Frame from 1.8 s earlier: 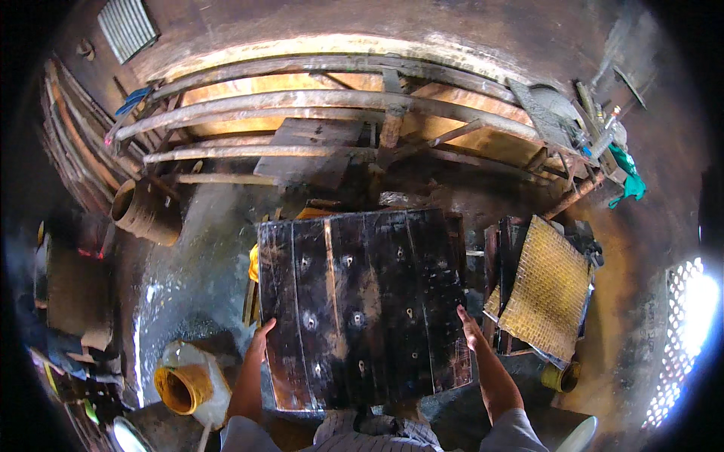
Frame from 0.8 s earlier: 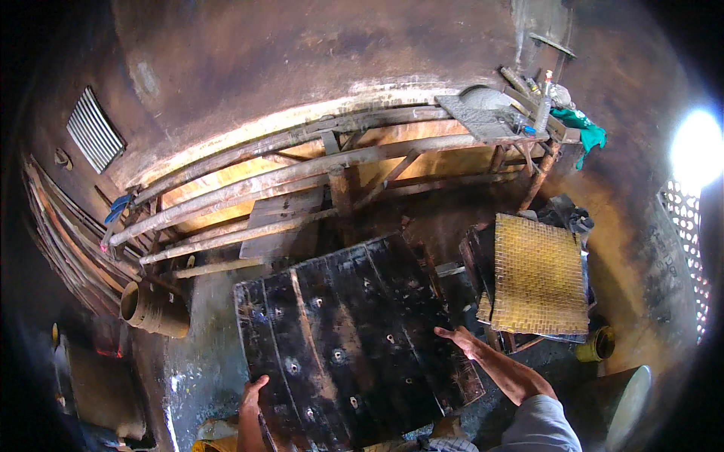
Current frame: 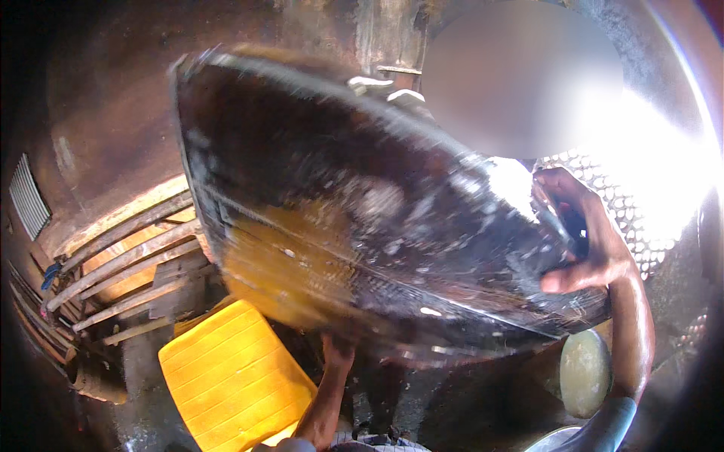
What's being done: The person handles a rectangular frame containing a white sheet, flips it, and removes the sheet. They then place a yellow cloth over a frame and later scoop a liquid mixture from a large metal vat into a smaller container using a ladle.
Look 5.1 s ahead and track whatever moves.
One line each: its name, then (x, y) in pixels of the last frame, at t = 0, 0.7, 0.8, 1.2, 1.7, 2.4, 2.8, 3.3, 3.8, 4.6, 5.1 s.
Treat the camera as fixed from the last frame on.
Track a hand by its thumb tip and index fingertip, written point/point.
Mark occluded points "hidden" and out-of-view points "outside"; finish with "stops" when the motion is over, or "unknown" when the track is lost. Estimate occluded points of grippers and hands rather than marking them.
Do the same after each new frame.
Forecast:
dark wooden mold frame with grid: (373, 220) (388, 279) (393, 283) (392, 272) (383, 270) stops
yellow cloth: (232, 379) (232, 379) (232, 379) (232, 379) (232, 379) (240, 395) (232, 399) (195, 406) (198, 388) (296, 326) (338, 290)
left hand: (321, 332)/(336, 320) (380, 329)/(372, 330) (389, 340)/(364, 332) (376, 331)/(350, 314) (241, 399)/(240, 391) (242, 445)/(246, 445) (232, 451)/(236, 450) outside outside (384, 376)/(381, 366) (416, 352)/(412, 348)
right hand: (537, 283)/(527, 185) (384, 323)/(395, 305) (410, 329)/(431, 317) (405, 331)/(429, 328) (392, 377)/(395, 377) (164, 384)/(165, 378) (167, 387)/(170, 384) (118, 323)/(119, 317) (146, 276)/(137, 286) (299, 184)/(281, 186) (351, 164)/(338, 162)

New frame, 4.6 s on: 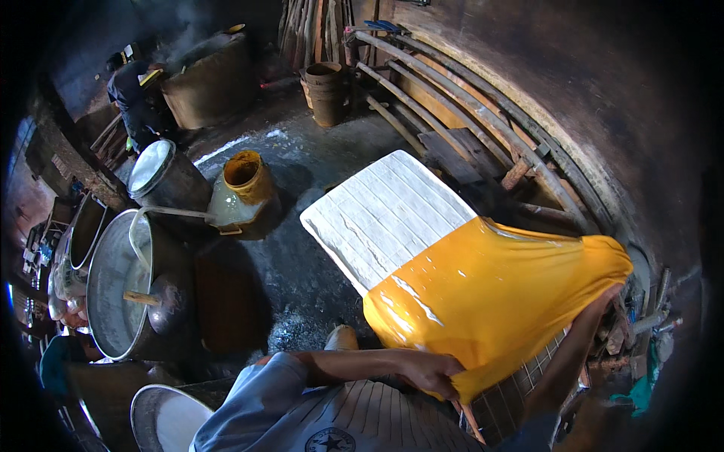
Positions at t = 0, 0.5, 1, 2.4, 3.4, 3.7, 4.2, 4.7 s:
yellow cloth: (486, 299) (527, 336) (471, 304) (429, 270) stops
white tofu sheet: (387, 220) (387, 220) (387, 220) (384, 228) (371, 82) (391, 70) (411, 74) (410, 77)
left hand: (452, 401)/(461, 396) (474, 431)/(475, 425) (299, 258)/(304, 253) (352, 166)/(353, 166) (344, 38)/(343, 44) (366, 31)/(367, 34) (394, 35)/(398, 37) (395, 37)/(396, 39)
right hand: (617, 262)/(610, 244) (645, 311)/(643, 296) (445, 370)/(442, 365) (444, 257)/(453, 267) (406, 62)/(409, 70) (420, 52)/(423, 58) (439, 61)/(442, 71) (436, 62)/(440, 68)

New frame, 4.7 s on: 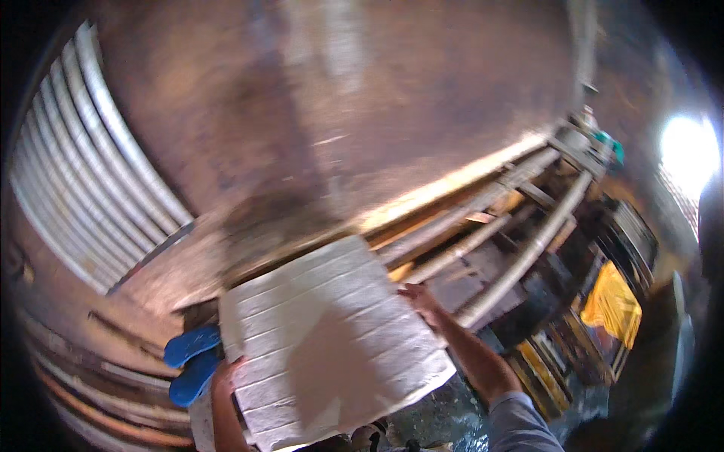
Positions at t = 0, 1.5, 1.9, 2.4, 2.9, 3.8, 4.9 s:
left hand: (240, 360)/(233, 354) (624, 387)/(622, 385) (619, 361)/(616, 360) (610, 355)/(610, 358) (635, 313)/(633, 314) (637, 373)/(633, 373) (625, 368)/(621, 368)
right hand: (399, 293)/(399, 288) outside (627, 414)/(625, 414) (645, 349)/(643, 349) unknown

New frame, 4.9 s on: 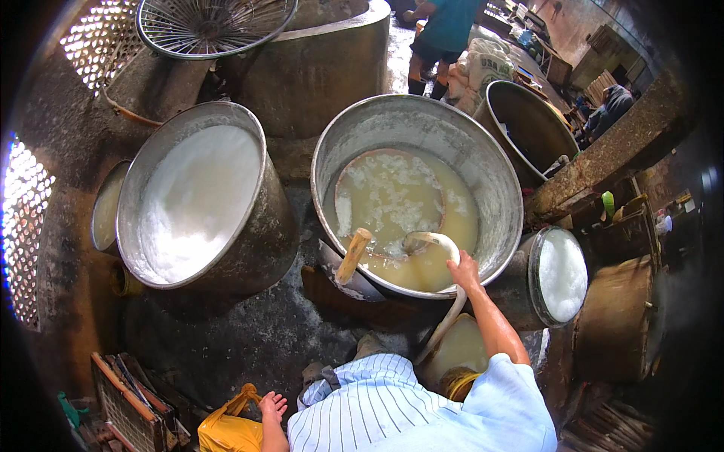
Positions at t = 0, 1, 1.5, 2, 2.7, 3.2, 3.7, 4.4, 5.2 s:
yellow cloth: (230, 427) (230, 427) (230, 427) outside outside outside hidden hidden (126, 417)
white siphon hose: (456, 260) (554, 328) hidden hidden (535, 304) stops
left hand: (271, 393)/(273, 392) (288, 339)/(289, 336) (259, 431)/(259, 427) (277, 451)/(269, 441) outside/(270, 448) outside unknown
right hand: (449, 261)/(457, 254) (566, 298)/(570, 295) (297, 148)/(293, 139) (240, 448)/(247, 439) (237, 445)/(237, 432) (219, 424)/(210, 423) outside unknown

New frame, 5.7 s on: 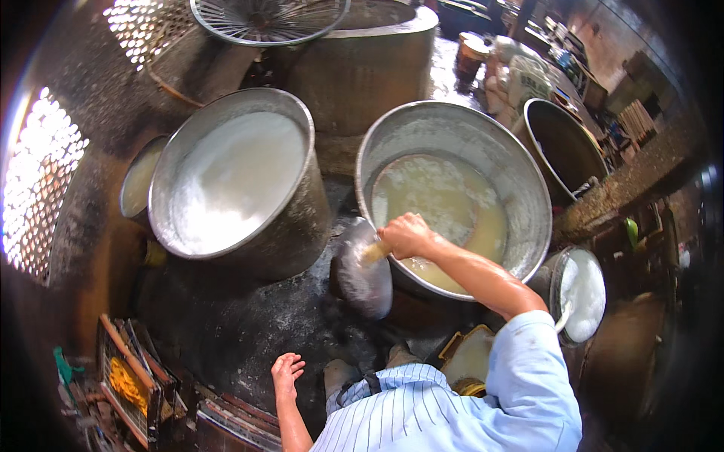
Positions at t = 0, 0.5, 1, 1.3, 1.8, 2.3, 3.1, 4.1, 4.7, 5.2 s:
metal ladle with wooden handle: (363, 269) (508, 167) (448, 230) (472, 187) (437, 228) (425, 209) (409, 178) (423, 220) (355, 198) (441, 184)
left hand: (290, 356)/(293, 356) (320, 277)/(324, 276) (301, 340)/(302, 340) (355, 387)/(353, 389) (359, 417)/(370, 406) (367, 353)/(366, 353) (392, 273)/(389, 276) (396, 280)/(371, 289) (399, 262)/(378, 274) (392, 276)/(373, 282)
right hand: (402, 249)/(393, 240) (497, 230)/(501, 238) (430, 267)/(431, 268) (489, 220)/(495, 217) (452, 250)/(454, 251) (437, 251)/(441, 252) (432, 223)/(435, 224) (433, 258)/(436, 258) (390, 249)/(398, 243) (467, 216)/(473, 215)

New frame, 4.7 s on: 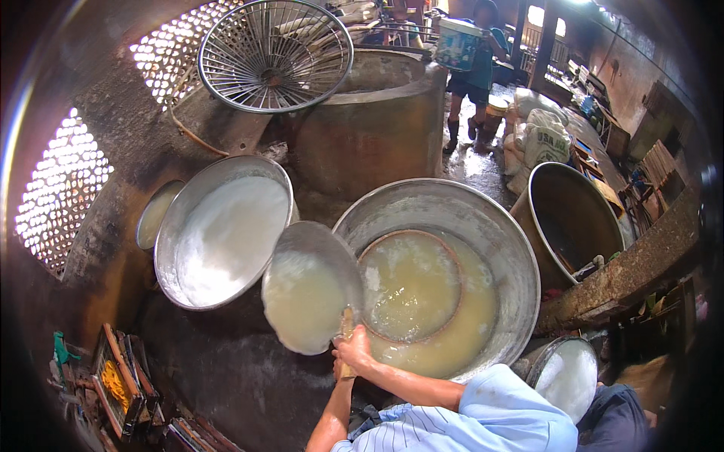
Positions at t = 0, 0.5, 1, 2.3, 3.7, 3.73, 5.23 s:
metal ladle with wooden handle: (312, 288) (427, 267) (420, 307) (360, 273) (387, 282) (383, 281) (410, 307)
left hand: (356, 349)/(337, 355) (344, 361)/(327, 363) (343, 368)/(319, 371) (346, 362)/(332, 365) (351, 358)/(336, 361) (352, 357)/(338, 360) (345, 370)/(320, 373)
right hand: (337, 341)/(350, 334) (447, 304)/(456, 302) (434, 337)/(435, 332) (380, 320)/(386, 327) (397, 333)/(400, 335) (393, 334)/(396, 335) (419, 346)/(419, 346)

